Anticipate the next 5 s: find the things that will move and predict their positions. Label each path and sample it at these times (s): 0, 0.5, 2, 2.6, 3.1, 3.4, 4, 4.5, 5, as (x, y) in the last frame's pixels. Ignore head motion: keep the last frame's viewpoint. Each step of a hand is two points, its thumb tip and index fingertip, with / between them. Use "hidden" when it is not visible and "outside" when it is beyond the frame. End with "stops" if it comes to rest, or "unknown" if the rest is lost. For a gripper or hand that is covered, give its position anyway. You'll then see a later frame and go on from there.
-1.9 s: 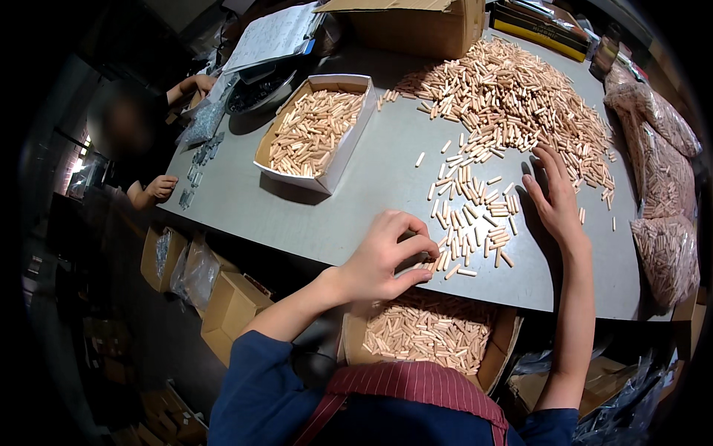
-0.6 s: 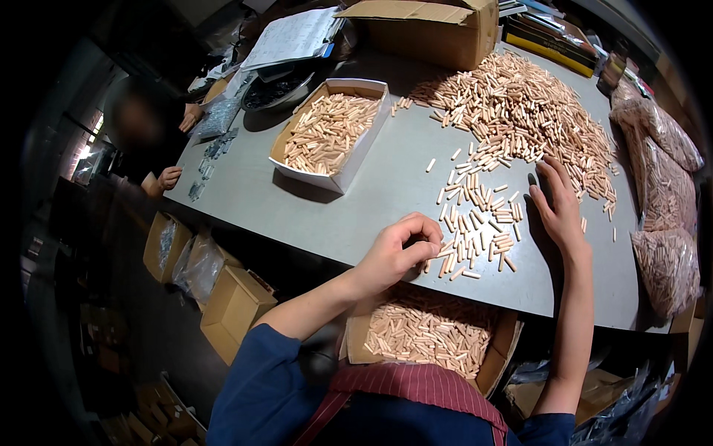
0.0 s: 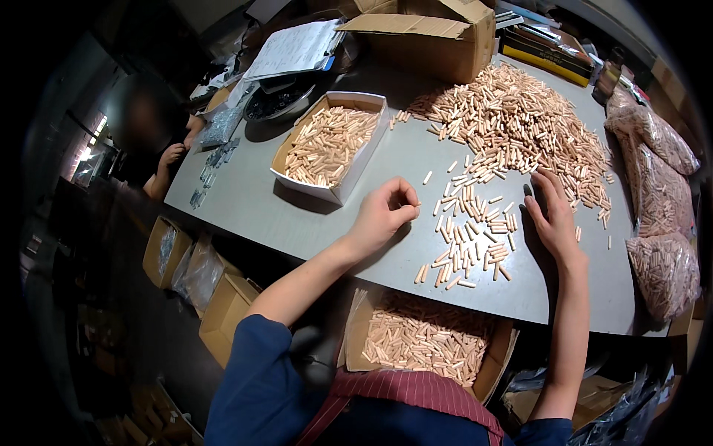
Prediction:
bunch of wooden dowels: (468, 236) (470, 229) (467, 247) (464, 260) (469, 264) (478, 261) (481, 263) (490, 271) (497, 270)
left hand: (418, 212)/(414, 206) (436, 201)/(437, 165) (436, 232)/(456, 215) (433, 235)/(452, 225) (421, 273)/(438, 269) (425, 255)/(443, 237) (456, 256)/(483, 239) (413, 268)/(440, 257) (509, 260)/(530, 246)
right hand: (531, 199)/(536, 176) (532, 199)/(540, 171) (543, 211)/(532, 194) (547, 218)/(535, 209) (544, 223)/(531, 220) (540, 216)/(528, 206) (541, 209)/(534, 195) stops

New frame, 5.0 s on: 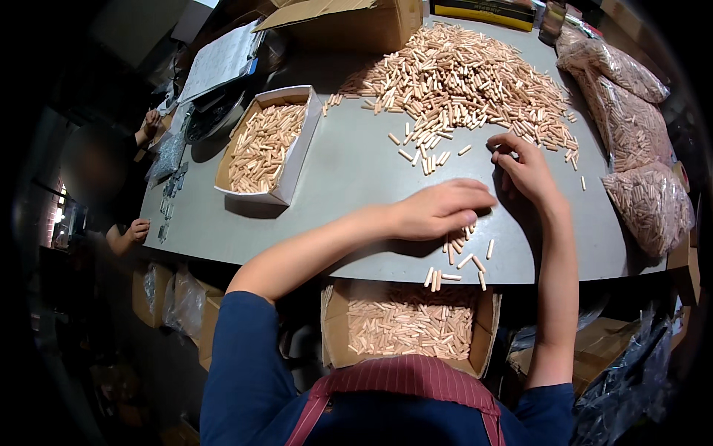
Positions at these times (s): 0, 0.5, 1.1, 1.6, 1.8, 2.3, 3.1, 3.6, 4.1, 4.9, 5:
bunch of wooden dowels: (459, 236) (425, 299) hidden hidden hidden hidden hidden hidden hidden hidden hidden
bunch of wooden dowels: hidden hidden (441, 117) (430, 177) (421, 193) (410, 201) (421, 194) (428, 191) stops
left hand: (471, 223)/(492, 203) (448, 263)/(461, 268) (476, 149)/(468, 107) (444, 220)/(459, 179) (419, 254)/(433, 207) (420, 254)/(416, 194) (429, 242)/(434, 185) (472, 190)/(479, 184) (459, 179)/(461, 176) (392, 189)/(402, 178) (385, 191)/(398, 178)
right hand: (497, 157)/(489, 144) (498, 158)/(489, 147) (501, 140)/(504, 122) (501, 141)/(500, 129) (499, 143)/(498, 131) (479, 148)/(477, 132) (495, 138)/(494, 121) (505, 140)/(499, 124) (507, 141)/(500, 130) (518, 140)/(513, 127) (520, 140)/(514, 127)

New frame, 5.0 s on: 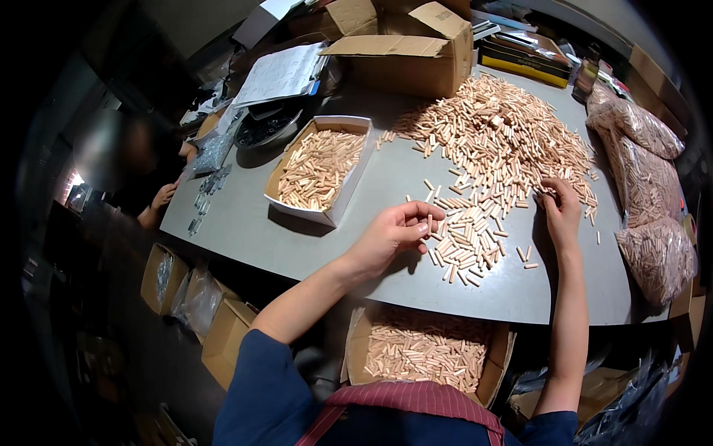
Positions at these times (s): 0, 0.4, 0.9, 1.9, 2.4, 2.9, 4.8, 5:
bunch of wooden dowels: (466, 237) (466, 237) (466, 237) (465, 247) (465, 262) (466, 263) (451, 291) (451, 292)
left hand: (432, 228)/(443, 219) (419, 232)/(439, 223) (420, 233)/(432, 230) (451, 304)/(463, 251) (454, 296)/(461, 277) (450, 264)/(448, 258) (411, 287)/(429, 278) (426, 277)/(447, 264)

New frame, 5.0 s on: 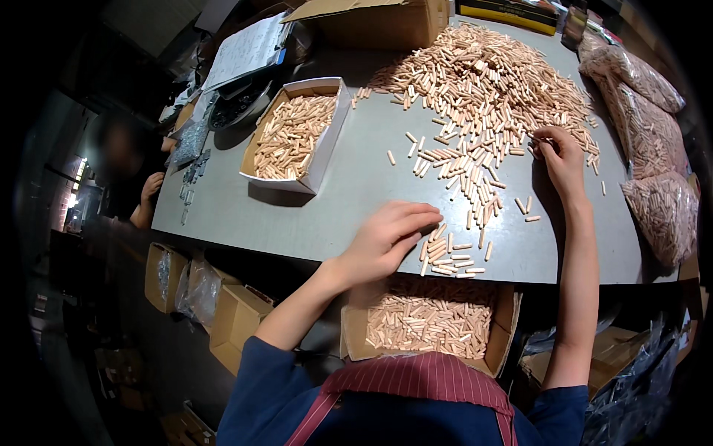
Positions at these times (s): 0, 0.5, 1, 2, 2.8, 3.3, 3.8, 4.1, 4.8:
bunch of wooden dowels: (446, 252) (468, 257) hidden hidden hidden hidden hidden hidden hidden
bunch of wooden dowels: (463, 181) (463, 181) (462, 184) (451, 209) (436, 214) (440, 215) (448, 206) (457, 208) (453, 238)
left hand: (417, 238)/(438, 221) (465, 295)/(489, 264) (463, 257)/(481, 213) (455, 279)/(458, 212) (357, 196)/(378, 179) (404, 267)/(426, 234) (388, 165)/(386, 134) (436, 179)/(448, 148) (360, 195)/(364, 171)
right hand: (544, 142)/(536, 134) (546, 140)/(538, 132) (546, 135)/(540, 124) (545, 131)/(543, 122) (549, 131)/(546, 120) (549, 134)/(546, 123) (549, 133)/(549, 118) (547, 132)/(547, 119) (546, 133)/(543, 119)

